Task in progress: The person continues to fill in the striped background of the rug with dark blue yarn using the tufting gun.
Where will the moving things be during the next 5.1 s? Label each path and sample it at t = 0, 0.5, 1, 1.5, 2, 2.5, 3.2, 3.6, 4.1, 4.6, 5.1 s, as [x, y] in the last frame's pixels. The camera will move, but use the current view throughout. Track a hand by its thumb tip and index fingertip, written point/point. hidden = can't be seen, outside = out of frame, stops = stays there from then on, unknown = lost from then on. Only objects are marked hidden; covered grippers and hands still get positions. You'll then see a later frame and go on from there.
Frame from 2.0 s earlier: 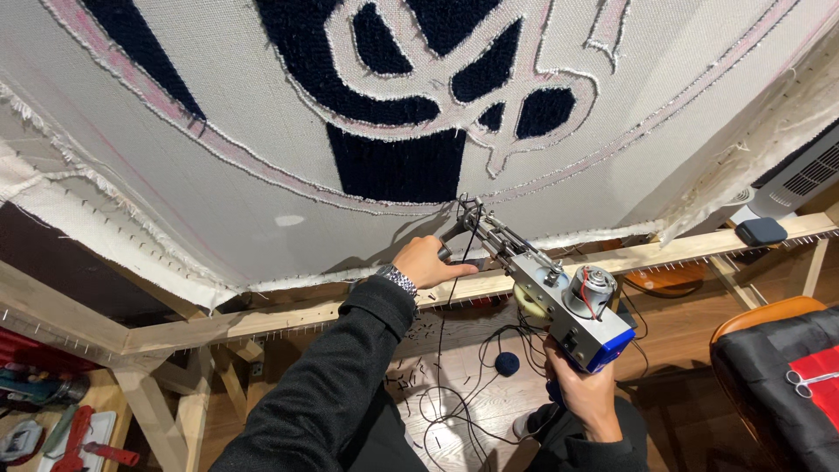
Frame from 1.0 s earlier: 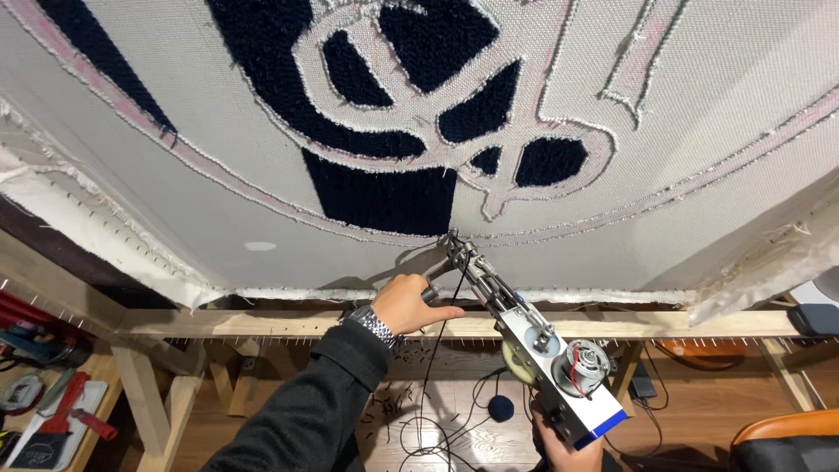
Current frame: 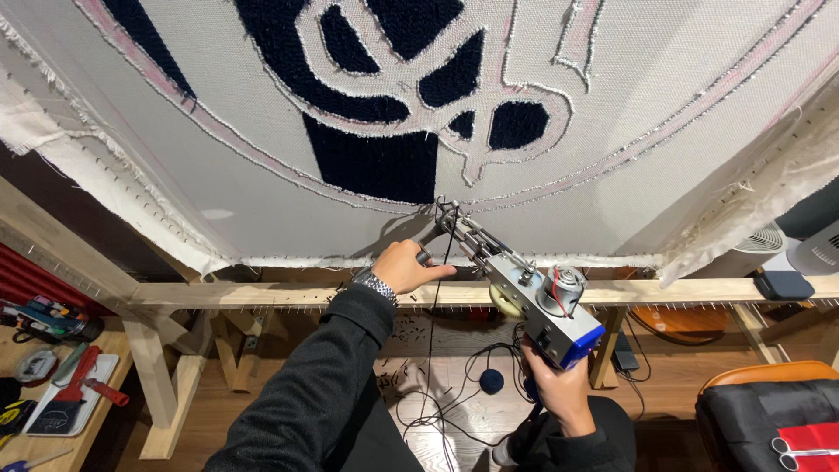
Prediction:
silver and blue tufting gun: [532, 294] [529, 292] [517, 276] [496, 272] [499, 271] [502, 268] [507, 254] [509, 256] [489, 263] [495, 263] [498, 259]
left hand: [456, 271]/[421, 274] [453, 269]/[414, 269] [445, 257]/[417, 258] [426, 226]/[403, 231] [418, 220]/[400, 224] [418, 218]/[401, 224] [418, 211]/[400, 211] [418, 211]/[402, 214] [410, 204]/[395, 207] [406, 200]/[395, 205] [407, 194]/[395, 199]
right hand: [524, 347]/[544, 322] [521, 343]/[541, 319] [510, 331]/[535, 302] [483, 319]/[500, 307] [491, 323]/[498, 318] [496, 324]/[505, 317] [503, 309]/[510, 307] [503, 312]/[513, 302] [477, 319]/[485, 315] [482, 317]/[495, 304] [485, 313]/[492, 304]

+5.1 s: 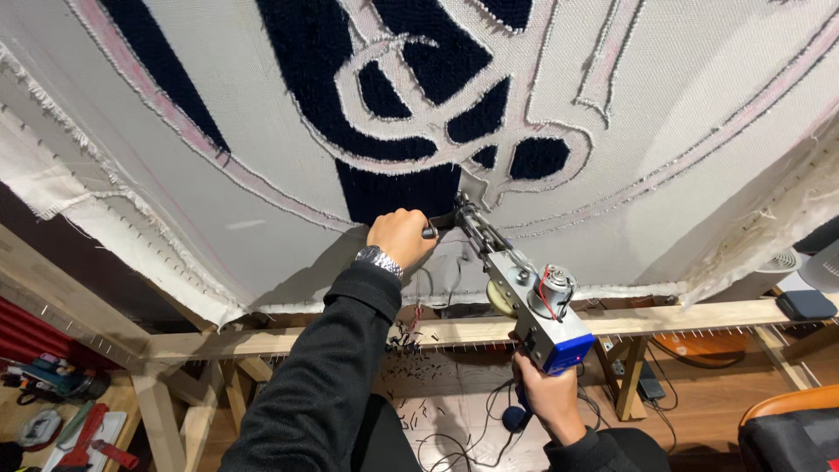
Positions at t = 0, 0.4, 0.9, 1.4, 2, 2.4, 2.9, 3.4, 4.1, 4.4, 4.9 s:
silver and blue tufting gun: [528, 299] [533, 293] [539, 286] [541, 284] [546, 281] [547, 279] [549, 270] [553, 264] [605, 306] [620, 313] [614, 342]
left hand: [432, 237]/[419, 241] [435, 232]/[417, 234] [438, 227]/[417, 229] [440, 227]/[419, 230] [441, 221]/[420, 226] [442, 220]/[420, 225] [443, 213]/[421, 219] [445, 206]/[421, 214] [507, 275]/[500, 282] [518, 296]/[525, 294] [523, 342]/[516, 349]
right hand: [519, 356]/[524, 345] [520, 353]/[529, 362] [527, 346]/[533, 331] [533, 345]/[538, 329] [533, 342]/[539, 328] [536, 339]/[541, 324] [538, 333]/[542, 318] [542, 327]/[545, 326] [605, 384]/[600, 380] [618, 394]/[614, 393] [628, 423]/[636, 405]

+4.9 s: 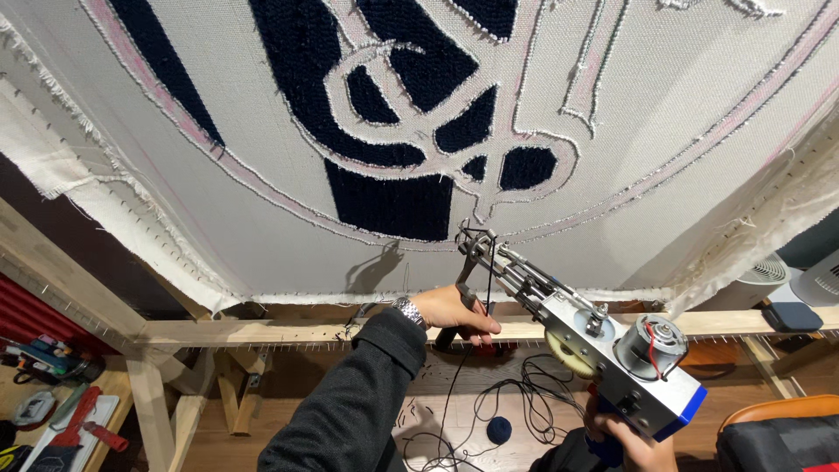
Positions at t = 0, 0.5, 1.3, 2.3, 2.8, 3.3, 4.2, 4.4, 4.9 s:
silver and blue tufting gun: [590, 338] [597, 334] [582, 335] [560, 328] [551, 322] [533, 301] [524, 294] [525, 291] [528, 282]
left hand: [499, 332]/[493, 339] [492, 309]/[499, 315] [482, 325]/[482, 327] [470, 307]/[458, 299] [466, 305]/[449, 305] [455, 284]/[442, 290] [455, 266]/[411, 270] [457, 263]/[411, 263] [457, 255]/[411, 254]
right hand: [604, 419]/[613, 402] [599, 415]/[592, 395] [589, 415]/[587, 400] [565, 397]/[563, 377] [553, 390]/[548, 374] [534, 360]/[540, 355] [523, 353]/[531, 357] [525, 350]/[530, 349] [525, 343]/[530, 332]

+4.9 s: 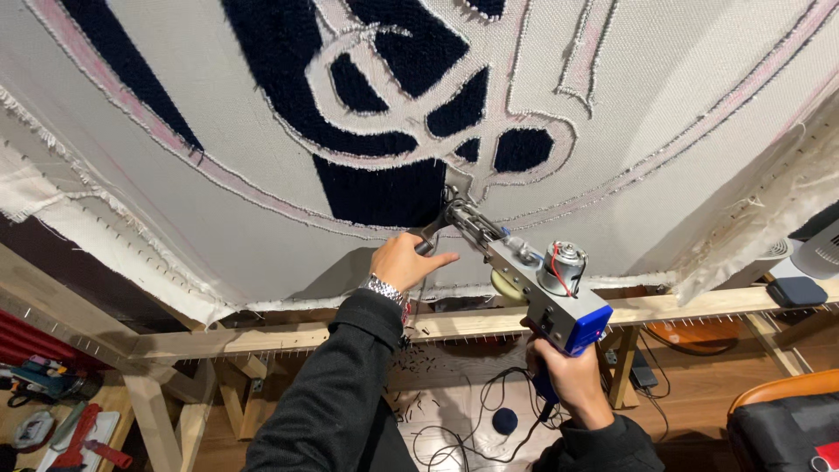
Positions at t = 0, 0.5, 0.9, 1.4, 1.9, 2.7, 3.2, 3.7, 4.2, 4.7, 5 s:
silver and blue tufting gun: [535, 279] [540, 270] [543, 261] [546, 250] [549, 241] [606, 289] [592, 311] [573, 315] [569, 313] [562, 306] [545, 284]
left hand: [459, 255]/[411, 257] [462, 246]/[410, 248] [463, 237]/[410, 243] [461, 224]/[422, 232] [463, 210]/[408, 222] [504, 280]/[499, 287] [501, 308]/[495, 312] [474, 308]/[477, 322] [483, 310]/[480, 306] [484, 306]/[474, 304] [473, 285]/[454, 275]
right hand: [535, 342]/[539, 330] [540, 334]/[543, 320] [543, 328]/[546, 322] [545, 318]/[547, 310] [551, 309]/[553, 296] [609, 375]/[614, 369] [597, 390]/[593, 385] [581, 392]/[572, 365] [580, 392]/[565, 364] [574, 383]/[558, 351] [554, 352]/[551, 350]

